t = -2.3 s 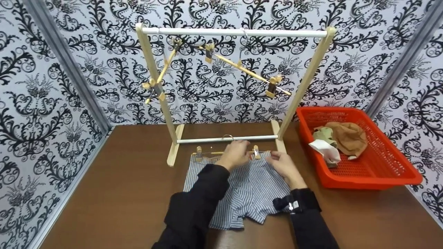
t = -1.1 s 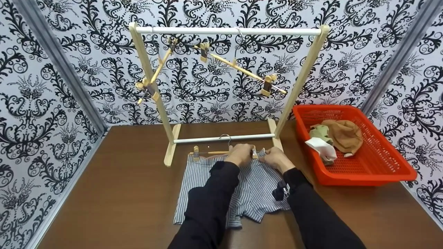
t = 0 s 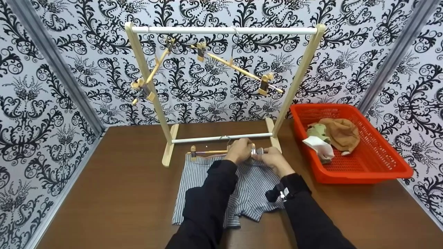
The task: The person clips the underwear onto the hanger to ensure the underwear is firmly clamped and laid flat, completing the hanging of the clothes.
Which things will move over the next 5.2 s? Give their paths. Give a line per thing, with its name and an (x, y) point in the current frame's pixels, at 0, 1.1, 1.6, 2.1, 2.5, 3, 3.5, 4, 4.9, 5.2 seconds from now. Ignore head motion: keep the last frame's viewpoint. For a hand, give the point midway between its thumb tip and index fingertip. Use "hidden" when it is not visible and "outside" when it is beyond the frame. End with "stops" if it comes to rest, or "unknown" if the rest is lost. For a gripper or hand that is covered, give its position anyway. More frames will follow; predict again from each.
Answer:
left hand: (254, 146) (256, 147) (256, 146) (257, 140) (258, 136) (255, 131) (256, 133) (257, 135) (257, 144) (255, 146)
right hand: (256, 159) (262, 155) (259, 157) (261, 152) (263, 148) (261, 150) (263, 145) (266, 143) (271, 148) (272, 148)

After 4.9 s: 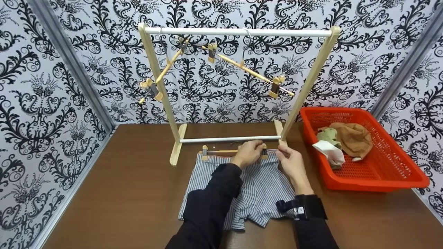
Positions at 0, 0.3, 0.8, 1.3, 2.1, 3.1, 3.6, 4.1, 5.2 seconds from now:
striped boxer shorts: (246, 189) (246, 189) (244, 190) (243, 189) (243, 190) (244, 191) (250, 173) (258, 170) (276, 160)
wooden clip hanger: (235, 151) (235, 151) (238, 152) (236, 151) (237, 152) (240, 152) (250, 136) (262, 129) (281, 118)
left hand: (265, 146) (263, 148) (241, 146) (231, 157) (230, 156) (230, 153) (240, 132) (245, 119) (272, 106)
right hand: (280, 151) (280, 151) (272, 148) (263, 156) (261, 166) (277, 150) (276, 148) (284, 144) (300, 138)

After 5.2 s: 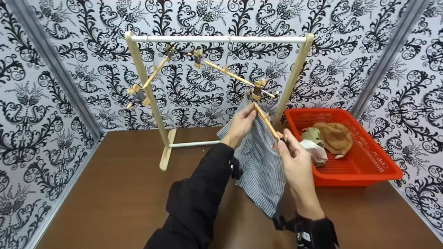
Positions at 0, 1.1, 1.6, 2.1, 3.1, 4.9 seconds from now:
striped boxer shorts: (262, 159) (280, 121) (282, 125) (286, 125) (296, 126) (290, 114)
wooden clip hanger: (265, 119) (290, 73) (288, 72) (291, 73) stops
left hand: (257, 108) (282, 70) (283, 72) (286, 75) (285, 78) (335, 166)
right hand: (283, 137) (309, 91) (308, 87) (309, 86) (332, 81) (333, 127)

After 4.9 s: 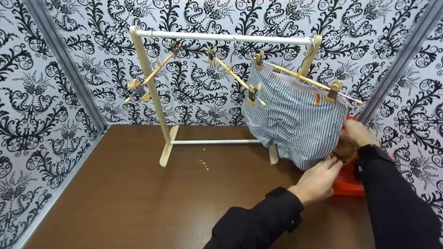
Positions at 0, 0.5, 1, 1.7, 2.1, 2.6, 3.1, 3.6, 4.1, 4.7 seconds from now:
brown boxer briefs: (344, 151) (338, 152) (343, 158) (370, 143) (370, 155) (366, 161) (355, 169) (301, 166) (239, 185) (221, 185)
left hand: (337, 174) (330, 173) (332, 162) (367, 154) (379, 139) (386, 129) (362, 141) (270, 123) (186, 147) (167, 155)
right hand: (338, 133) (340, 145) (338, 144) (380, 120) (397, 137) (364, 170) (386, 164) (360, 169) (304, 172) (282, 165)

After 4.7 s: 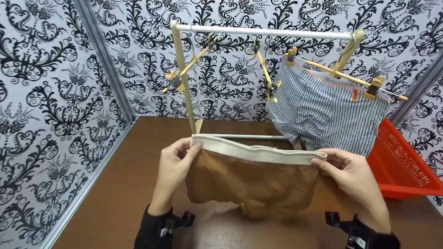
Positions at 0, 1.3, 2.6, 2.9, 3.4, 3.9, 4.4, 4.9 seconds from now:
brown boxer briefs: (253, 176) (250, 194) (246, 196) (246, 197) (246, 196) (246, 195) (247, 192) (243, 192)
left hand: (202, 144) (209, 163) (210, 169) (225, 187) (225, 197) (224, 199) (230, 201) unknown
right hand: (315, 160) (290, 172) (287, 168) (275, 185) (270, 201) (269, 201) (266, 203) unknown

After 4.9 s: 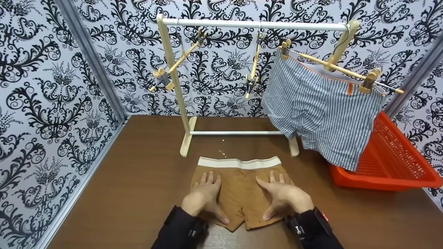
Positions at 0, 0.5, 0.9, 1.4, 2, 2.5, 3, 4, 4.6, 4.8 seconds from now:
brown boxer briefs: (232, 194) (213, 198) stops
wooden clip hanger: (181, 59) (181, 59) (181, 59) (181, 59) (183, 58) (180, 59) (180, 58) (183, 91) (212, 120) (221, 133)

